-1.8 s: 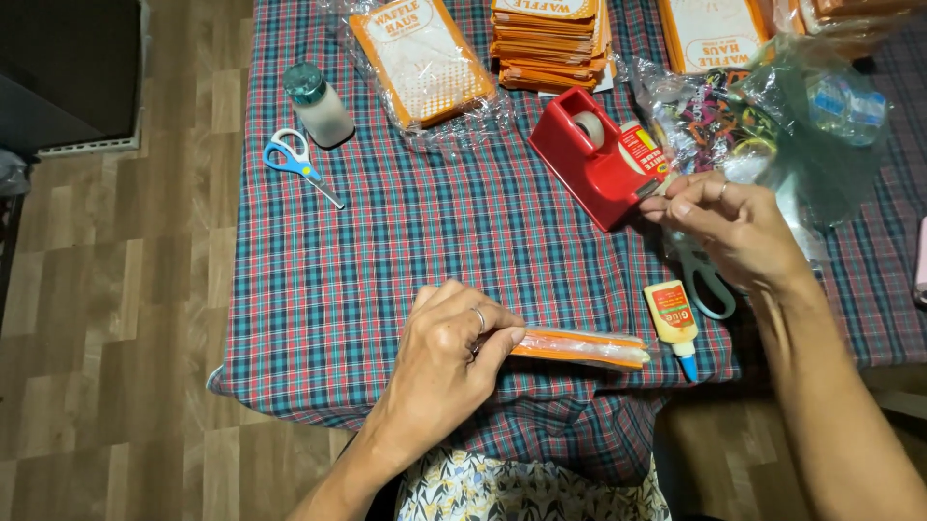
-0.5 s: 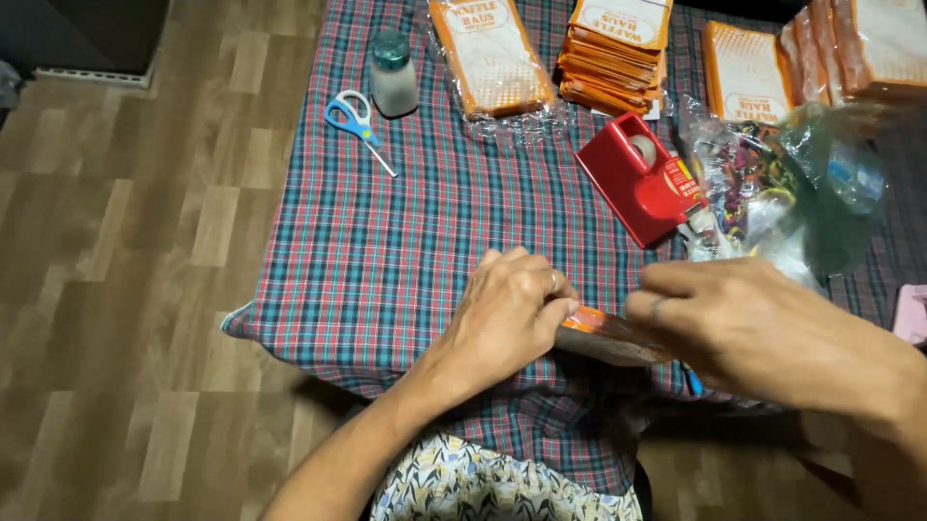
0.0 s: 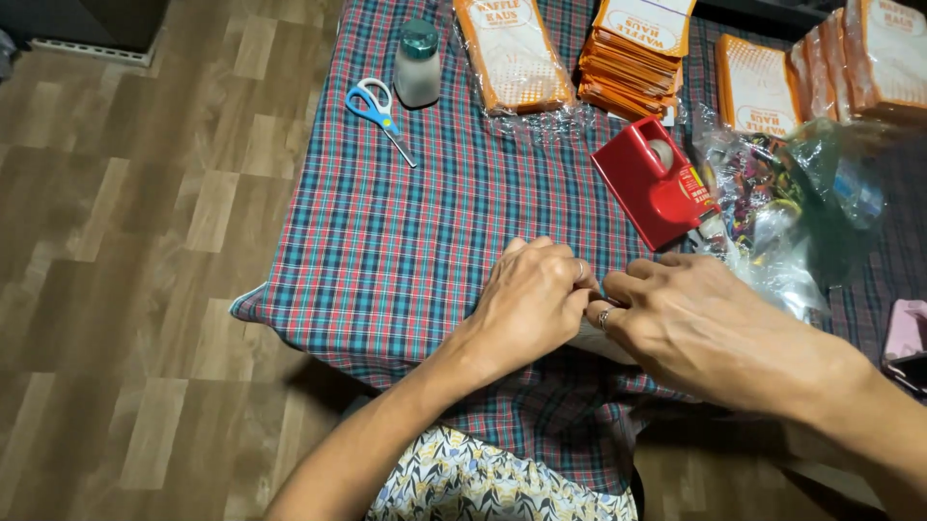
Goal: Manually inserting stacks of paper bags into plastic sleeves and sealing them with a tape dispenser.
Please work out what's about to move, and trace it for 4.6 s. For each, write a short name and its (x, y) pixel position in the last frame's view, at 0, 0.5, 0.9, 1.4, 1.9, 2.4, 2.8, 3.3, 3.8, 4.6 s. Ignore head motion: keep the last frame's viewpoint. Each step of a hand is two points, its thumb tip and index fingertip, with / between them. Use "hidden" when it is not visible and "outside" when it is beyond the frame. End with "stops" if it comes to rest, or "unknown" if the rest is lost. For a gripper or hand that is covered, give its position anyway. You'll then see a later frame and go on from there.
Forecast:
stack of orange and white paper bags in a clear plastic sleeve: (594, 330) (597, 333) (600, 348) (591, 319) (579, 299) (601, 315) stops
left hand: (580, 288)/(585, 295) (586, 309)/(562, 328) (595, 320)/(591, 321) (582, 306)/(575, 282) (549, 306)/(545, 285) (558, 304)/(561, 297) (544, 308)/(558, 267) (542, 295)/(539, 293) (537, 293)/(530, 299) (543, 293)/(542, 283)
right hand: (618, 333)/(612, 326) (623, 328)/(612, 322) (593, 325)/(581, 298) (613, 340)/(621, 309) (588, 327)/(589, 293) (564, 297)/(577, 297) (559, 307)/(562, 286) (554, 302)/(560, 294) (547, 307)/(552, 286) (550, 289)/(557, 274)

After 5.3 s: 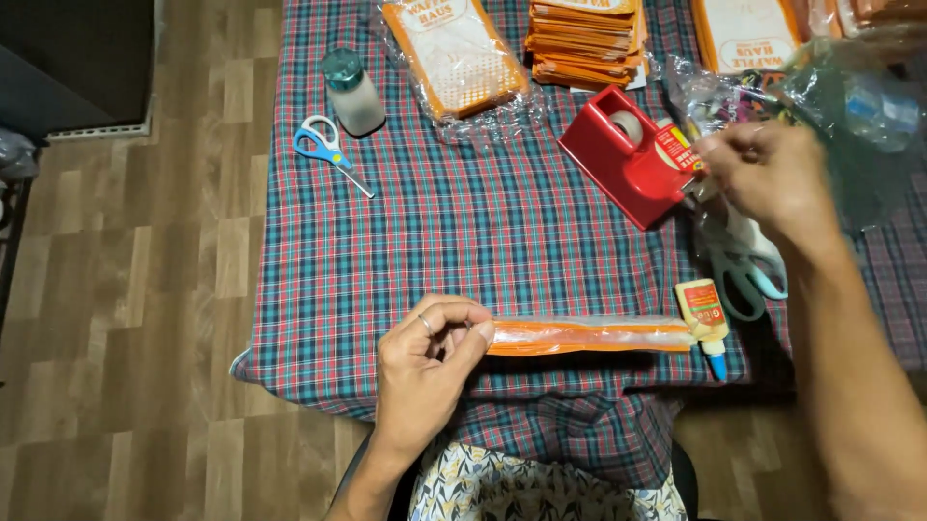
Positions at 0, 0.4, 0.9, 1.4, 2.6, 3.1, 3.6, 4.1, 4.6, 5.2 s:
stack of orange and white paper bags in a clear plastic sleeve: (571, 336) (571, 335) (570, 335) (574, 336) (510, 343) (500, 343) (521, 348) (534, 357) (549, 347) (555, 327)
left hand: (487, 325)/(489, 323) (487, 325)/(489, 319) (485, 325)/(487, 319) (487, 328)/(487, 319) (482, 315)/(487, 305) (477, 315)/(491, 301) (455, 343)/(467, 326) (481, 356)/(478, 331) (475, 356)/(484, 321) (504, 350)/(497, 308)
right hand: (701, 148)/(703, 144) (677, 176)/(682, 182) (727, 206)/(727, 203) (703, 228)/(701, 219) (519, 344)/(526, 341) (482, 338)/(484, 312) (512, 333)/(504, 315) (502, 305)/(475, 281) (501, 310)/(474, 306) (587, 361)/(578, 313)

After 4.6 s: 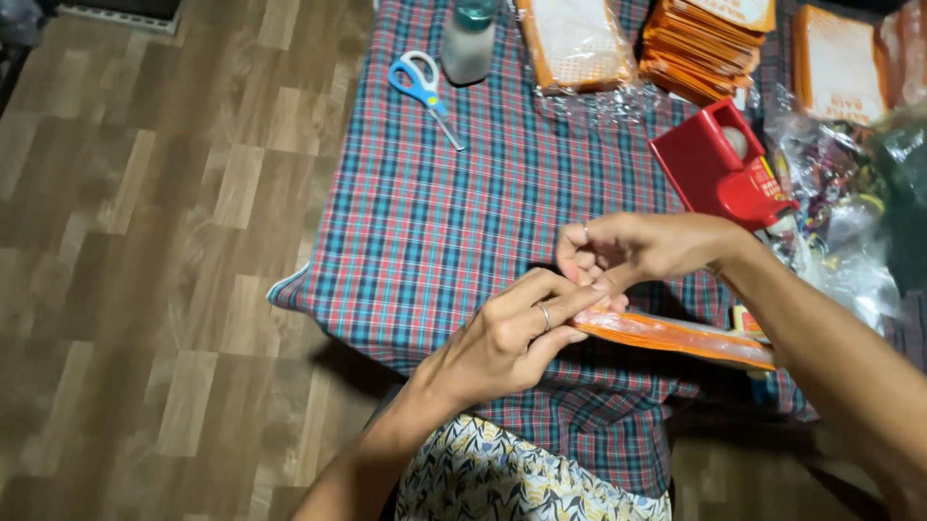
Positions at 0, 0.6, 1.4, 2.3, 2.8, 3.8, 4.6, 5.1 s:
stack of orange and white paper bags in a clear plastic sleeve: (659, 334) (661, 317) (613, 311) (623, 355) (684, 358) (823, 309) (835, 313) (825, 314)
left hand: (586, 327)/(609, 293) (613, 328)/(610, 285) (562, 232)/(549, 236) (621, 306)/(588, 299) (644, 344)/(624, 321) (793, 302)/(783, 290) (841, 310)/(829, 290) (812, 299)/(801, 280)
right hand: (594, 291)/(566, 281) (676, 357)/(678, 309) (633, 369)/(663, 270) (650, 419)/(654, 412) (707, 399)/(767, 366) (837, 330)/(838, 301) (831, 298)/(830, 313) (824, 308)/(828, 313)

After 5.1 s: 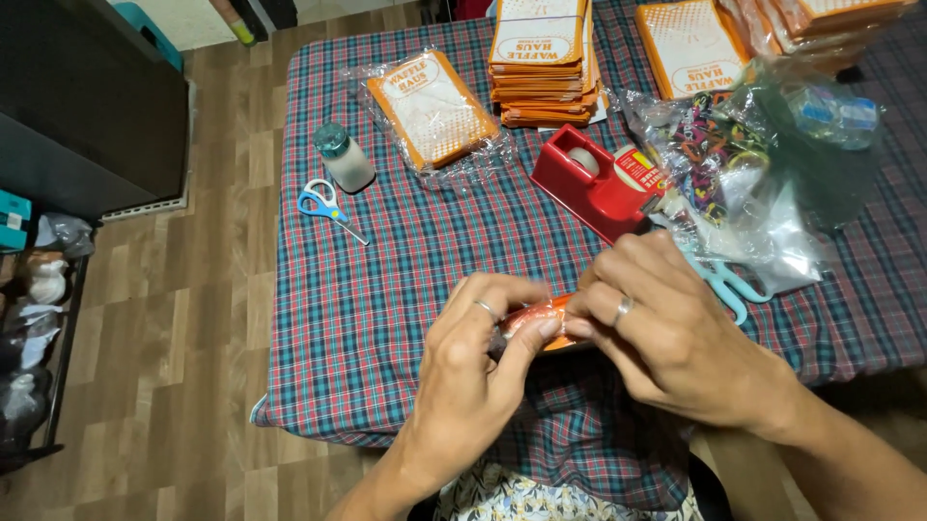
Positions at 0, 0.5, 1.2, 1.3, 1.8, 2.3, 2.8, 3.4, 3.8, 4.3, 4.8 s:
left hand: (550, 317)/(546, 301) (542, 313)/(534, 327) (544, 300)/(548, 293) (543, 302)/(536, 302) (550, 322)/(544, 309) (546, 321)/(525, 289) (539, 310)/(531, 298) (536, 301)/(543, 292) (539, 305)/(547, 299) (541, 301)/(550, 279) (547, 310)/(553, 291)
right hand: (567, 320)/(580, 321) (561, 323)/(556, 301) (597, 278)/(606, 270) (600, 301)/(594, 286) (569, 307)/(571, 310) (554, 320)/(561, 314) (557, 302)/(562, 284) (620, 286)/(610, 269) (599, 312)/(608, 304) (601, 293)/(588, 249) (604, 311)/(588, 283)

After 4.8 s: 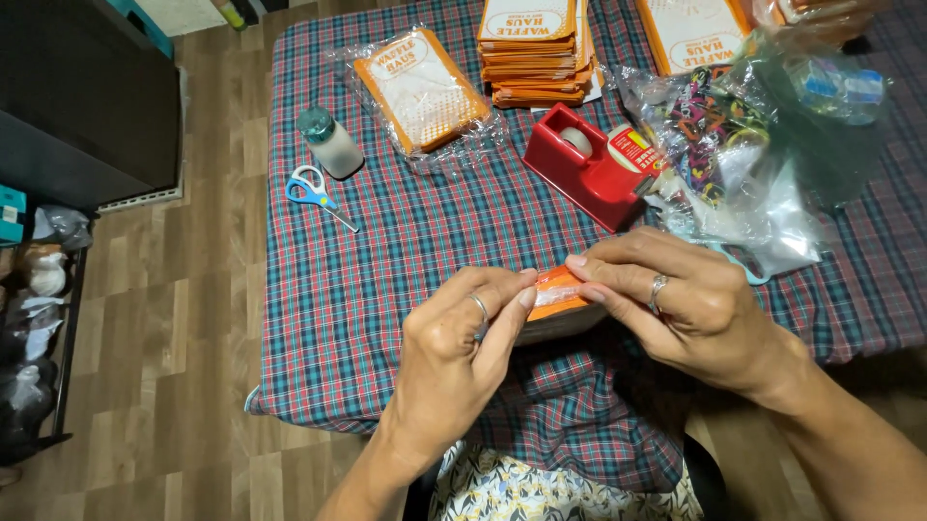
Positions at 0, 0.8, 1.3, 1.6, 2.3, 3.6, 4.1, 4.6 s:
left hand: (530, 295)/(536, 275) (531, 296)/(528, 292) (552, 320)/(545, 287) (546, 327)/(540, 296) (519, 306)/(520, 303) (514, 290)/(521, 283) stops
right hand: (589, 294)/(573, 267) (596, 327)/(588, 294) (592, 307)/(592, 285) (593, 307)/(588, 283) (592, 319)/(586, 292) (577, 243)/(574, 225) (643, 163)/(640, 169) (657, 186)/(655, 190)

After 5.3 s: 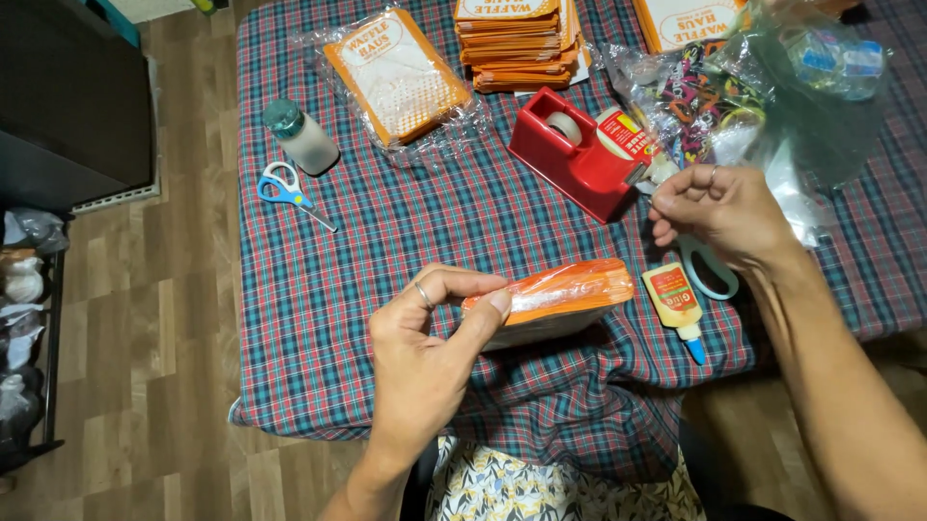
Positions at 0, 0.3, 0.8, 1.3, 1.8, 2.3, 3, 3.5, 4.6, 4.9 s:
stack of orange and white paper bags in a clear plastic sleeve: (549, 301) (549, 302) (520, 315) (489, 330) (505, 322) (525, 333) (513, 331) (508, 339) (545, 390) (526, 422)
left hand: (499, 294)/(504, 285) (499, 294)/(504, 286) (497, 290)/(502, 282) (493, 280)/(501, 277) (494, 278)/(504, 271) (497, 313)/(501, 316) (504, 277)/(514, 274) (505, 277)/(515, 272) (515, 392)/(492, 329) (500, 424)/(475, 366)
right hand: (658, 205)/(657, 202) (654, 183)/(657, 191) (547, 333)/(539, 320) (527, 330)/(495, 319) (554, 293)/(520, 284) (542, 280)/(506, 239) (550, 314)/(535, 302) (520, 313)/(531, 305) (541, 376)/(514, 351) (508, 391)/(507, 387)

